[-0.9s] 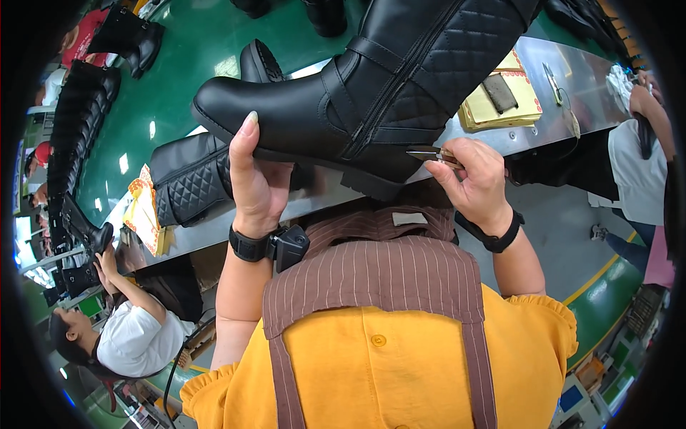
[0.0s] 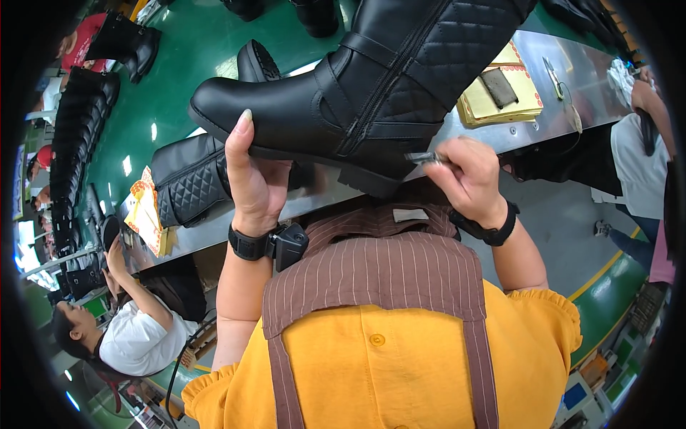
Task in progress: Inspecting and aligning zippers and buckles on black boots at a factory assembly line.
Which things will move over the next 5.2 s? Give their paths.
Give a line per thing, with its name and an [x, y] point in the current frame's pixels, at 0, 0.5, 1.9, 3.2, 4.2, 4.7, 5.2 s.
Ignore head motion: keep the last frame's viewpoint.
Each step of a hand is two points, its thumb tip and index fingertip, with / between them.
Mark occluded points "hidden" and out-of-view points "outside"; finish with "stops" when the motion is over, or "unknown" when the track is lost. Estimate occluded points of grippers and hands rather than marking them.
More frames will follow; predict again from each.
black quilted tall boot: [386, 88] [383, 83] [426, 49] [443, 115] [383, 79] [455, 172] [509, 67]
black quilted tall boot: [202, 174] [202, 174] [155, 167] [230, 186] [442, 191] [416, 238] [375, 121]
small metal thread snips: [429, 158] [554, 76] hidden [544, 71] [544, 71] [544, 71] hidden
left hand: [236, 118]/[269, 97] [236, 117]/[274, 97] [201, 179]/[203, 175] [299, 166]/[298, 149] [269, 146]/[282, 112] [285, 174]/[286, 117] [239, 134]/[291, 111]
right hand: [421, 165]/[444, 160] [540, 89]/[552, 79] [393, 111]/[404, 89] [347, 151]/[348, 109] [471, 16]/outside [426, 76]/[399, 42] [403, 95]/[365, 92]

